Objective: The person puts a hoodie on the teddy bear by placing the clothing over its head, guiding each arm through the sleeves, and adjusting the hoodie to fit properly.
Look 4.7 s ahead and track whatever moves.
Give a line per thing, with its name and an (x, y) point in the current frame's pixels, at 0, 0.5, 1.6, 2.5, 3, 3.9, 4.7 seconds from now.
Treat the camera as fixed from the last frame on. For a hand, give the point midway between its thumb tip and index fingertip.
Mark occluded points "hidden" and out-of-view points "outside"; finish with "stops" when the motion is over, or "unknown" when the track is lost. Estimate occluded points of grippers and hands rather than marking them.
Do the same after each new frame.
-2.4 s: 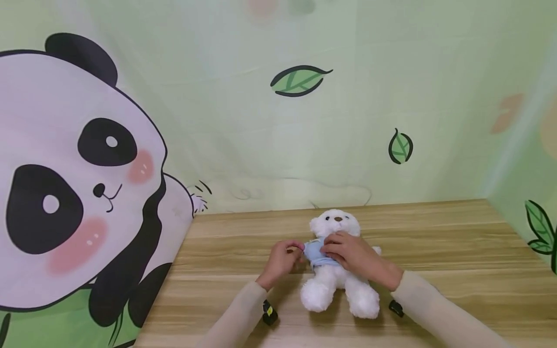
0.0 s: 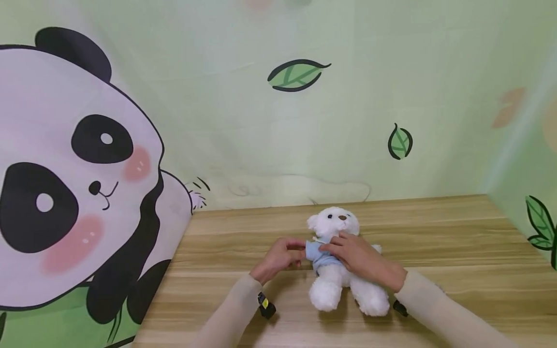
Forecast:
right hand: (319, 247) (319, 250) (316, 251) (316, 249) (319, 252) (318, 250) (359, 240)

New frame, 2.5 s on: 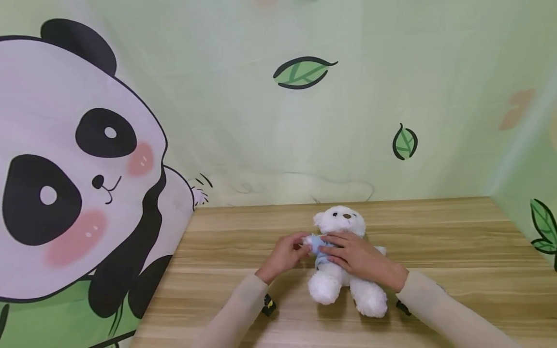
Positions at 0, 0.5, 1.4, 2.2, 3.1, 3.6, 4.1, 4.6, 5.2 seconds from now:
white teddy bear: (344, 260) (342, 260) (343, 261) (339, 256) (333, 256) (332, 256) (335, 258) (338, 260) (334, 257)
left hand: (307, 236) (301, 237) (305, 235) (301, 239) (289, 241) (297, 240) (310, 258) (312, 258) (316, 239)
right hand: (318, 248) (321, 251) (321, 249) (361, 240) (369, 241) (357, 238) (347, 255) (353, 258) (341, 238)

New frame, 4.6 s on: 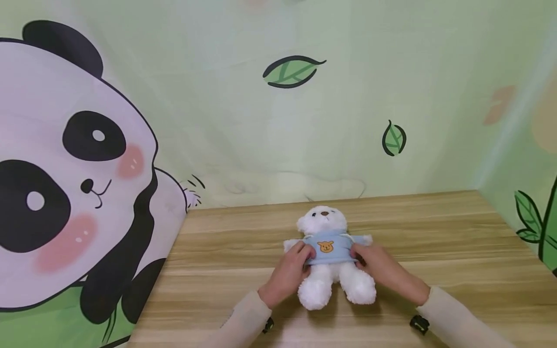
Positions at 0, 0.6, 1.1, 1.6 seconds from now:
left hand: (306, 256) (309, 237) (313, 243) (314, 241)
right hand: (346, 254) (334, 235) (328, 239) (328, 239)

